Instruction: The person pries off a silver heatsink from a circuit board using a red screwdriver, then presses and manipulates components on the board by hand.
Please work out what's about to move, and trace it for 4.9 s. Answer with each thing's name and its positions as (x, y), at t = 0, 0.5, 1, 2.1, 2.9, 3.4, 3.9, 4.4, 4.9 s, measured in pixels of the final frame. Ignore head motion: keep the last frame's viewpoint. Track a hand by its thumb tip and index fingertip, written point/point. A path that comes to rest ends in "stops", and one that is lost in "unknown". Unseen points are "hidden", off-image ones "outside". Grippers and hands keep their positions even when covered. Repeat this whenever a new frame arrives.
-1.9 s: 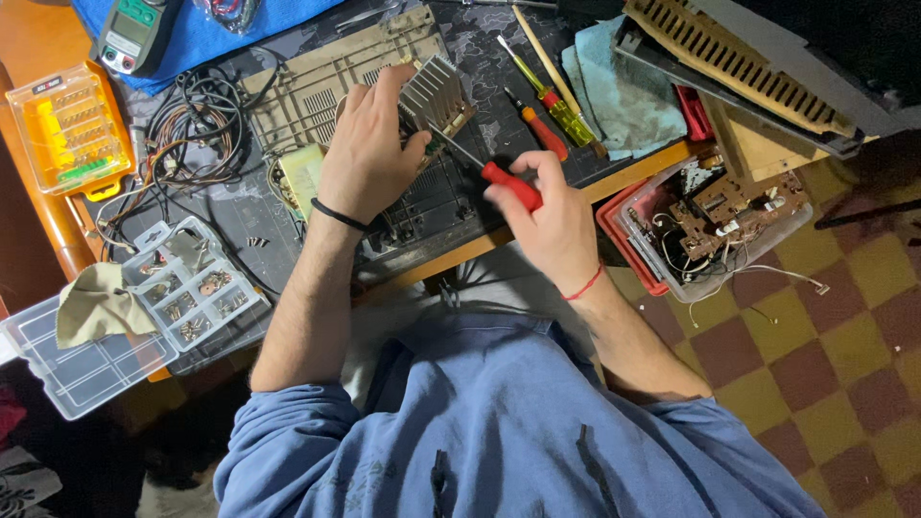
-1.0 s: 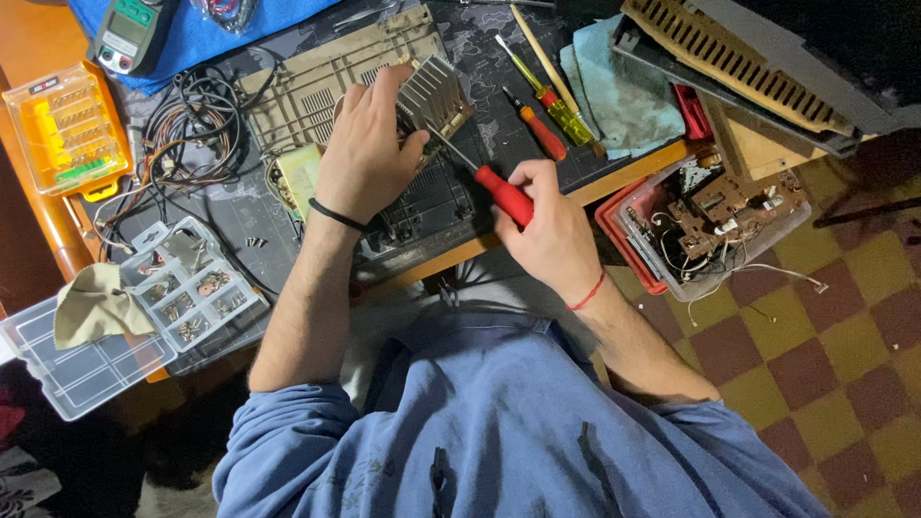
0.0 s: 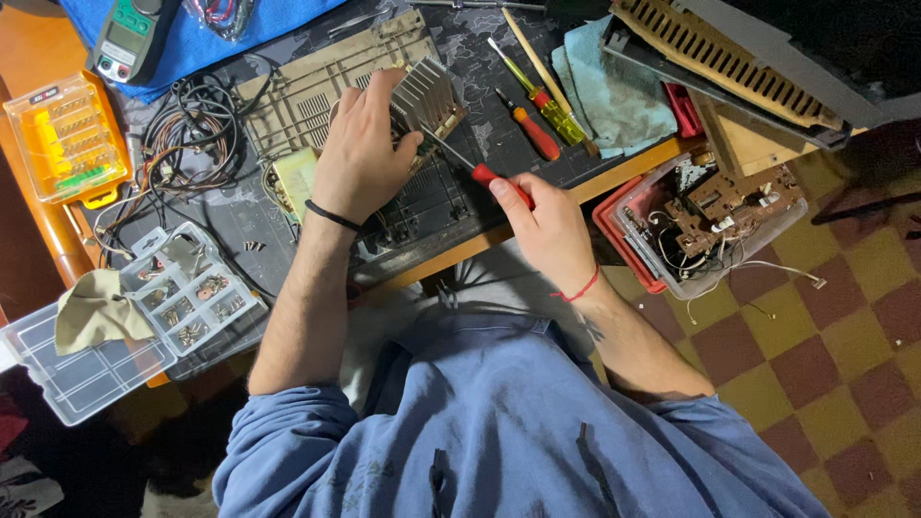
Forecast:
red-handled screwdriver: (482, 174) (480, 175) (480, 175) (521, 148) (502, 106) (488, 142) stops
circuit board with silver heatsink: (413, 114) (412, 114) (409, 114) (409, 117) (423, 135) (422, 147) stops
left hand: (414, 137)/(401, 84) (414, 138)/(404, 81) (413, 140)/(404, 82) (417, 133)/(401, 92) (427, 164)/(425, 135) (446, 181)/(445, 134) (452, 155)/(442, 119) (441, 150)/(435, 107) (454, 170)/(446, 120)
right hand: (497, 184)/(503, 204) (480, 197)/(498, 182) (483, 195)/(497, 194) (534, 166)/(532, 158) (508, 124)/(495, 122) (479, 168)/(490, 142) (482, 165)/(490, 133) stops

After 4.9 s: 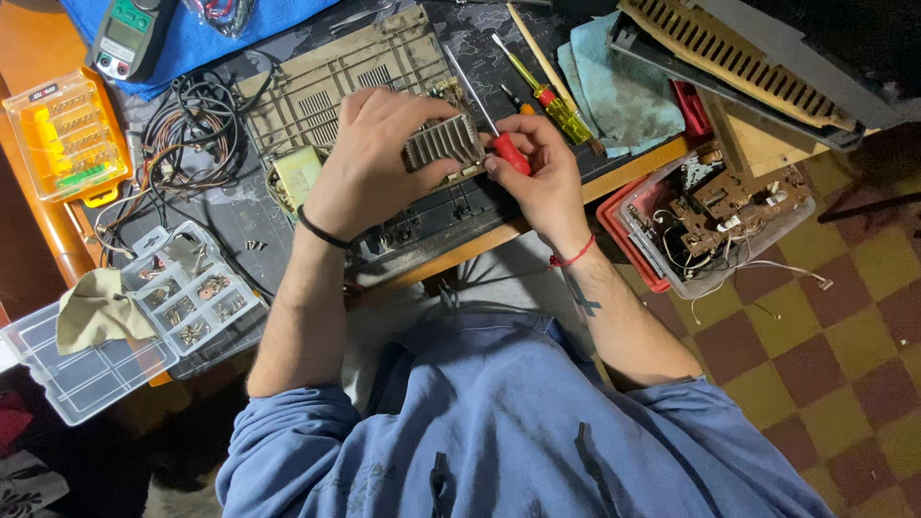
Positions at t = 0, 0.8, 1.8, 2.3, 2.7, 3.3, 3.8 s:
red-handled screwdriver: (499, 140) (499, 138) (509, 138) (529, 137) (513, 113) stops
left hand: (459, 170)/(451, 119) (449, 161)/(445, 120) (405, 106)/(403, 91) (355, 137)/(371, 128) (339, 219)/(347, 213) (336, 233)/(322, 215) (406, 253)/(387, 207)
right hand: (485, 162)/(498, 129) (486, 159)/(497, 126) (497, 158)/(506, 128) (521, 147)/(531, 126) (506, 125)/(513, 102) (476, 166)/(487, 109) (463, 157)/(466, 115)

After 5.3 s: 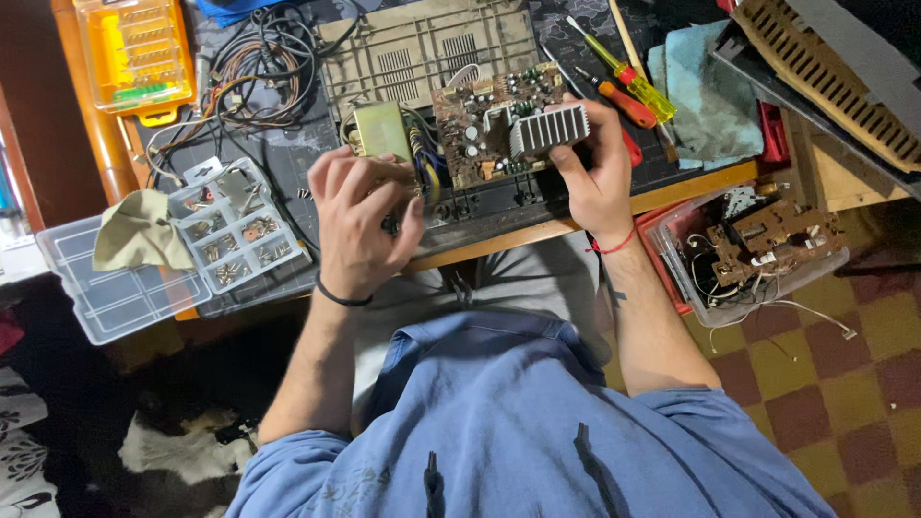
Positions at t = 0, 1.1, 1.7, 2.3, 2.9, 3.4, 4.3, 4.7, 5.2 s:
circuit board with silver heatsink: (505, 127) (500, 105) (500, 108) (499, 103) (505, 104) (511, 105) (510, 108) (503, 114) (502, 114)
left hand: (421, 198)/(413, 192) (469, 198)/(466, 75) (466, 188)/(467, 73) (465, 186)/(471, 65) (467, 185)/(473, 71) (467, 186)/(474, 71) (464, 189)/(474, 77) (484, 199)/(463, 45) (463, 200)/(454, 47)
right hand: (559, 147)/(568, 112) (549, 136)/(558, 111) (552, 163)/(564, 120) (554, 157)/(567, 120) (557, 170)/(573, 116) (552, 167)/(564, 121) (552, 169)/(565, 121) (551, 170)/(567, 124) (541, 175)/(566, 118)

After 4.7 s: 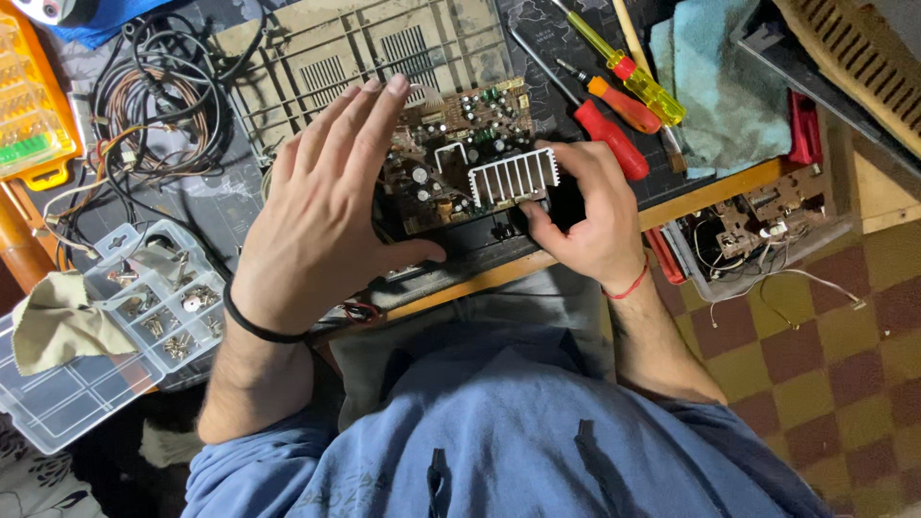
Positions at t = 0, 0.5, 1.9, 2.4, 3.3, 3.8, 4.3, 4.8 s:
left hand: (449, 263)/(396, 85) (425, 262)/(382, 94) (417, 211)/(401, 88) (422, 231)/(395, 91) (426, 215)/(432, 179) (422, 216)/(439, 182) (415, 210)/(436, 177) (414, 214)/(437, 180)

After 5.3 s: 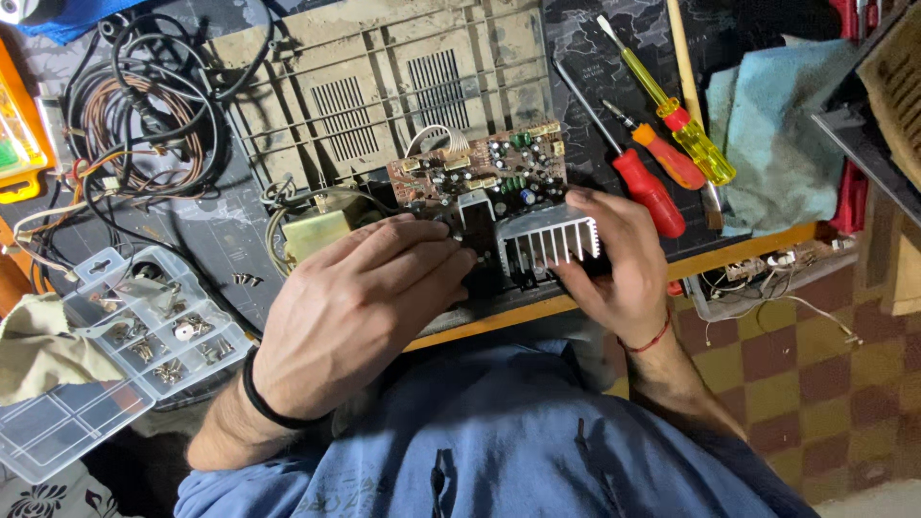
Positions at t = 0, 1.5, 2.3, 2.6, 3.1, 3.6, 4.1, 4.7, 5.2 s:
left hand: (445, 282)/(468, 247) (472, 296)/(460, 267) (468, 300)/(439, 164) (459, 272)/(418, 158) (441, 280)/(423, 150) (440, 286)/(423, 143) (442, 300)/(423, 143) (417, 295)/(405, 267) (430, 322)/(403, 283)

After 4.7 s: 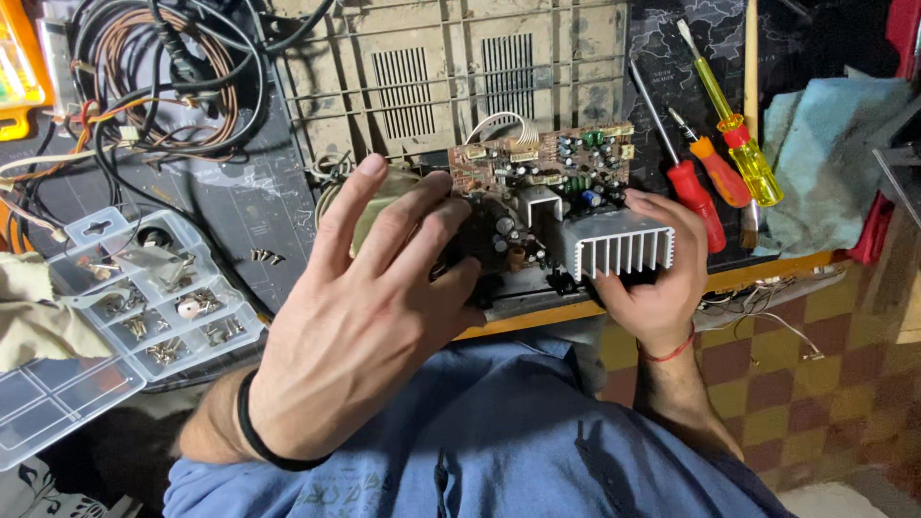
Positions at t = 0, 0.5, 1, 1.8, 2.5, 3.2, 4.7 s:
left hand: (474, 297)/(464, 265) (479, 325)/(454, 281) (471, 313)/(487, 216) (475, 294)/(503, 205) (476, 300)/(494, 220) (494, 305)/(498, 209) (482, 271)/(485, 180)
right hand: (606, 255)/(640, 207) (590, 250)/(633, 204) (578, 256)/(633, 206) (579, 257)/(634, 203) (580, 255)/(635, 202) (578, 258)/(634, 202) (589, 252)/(634, 212)

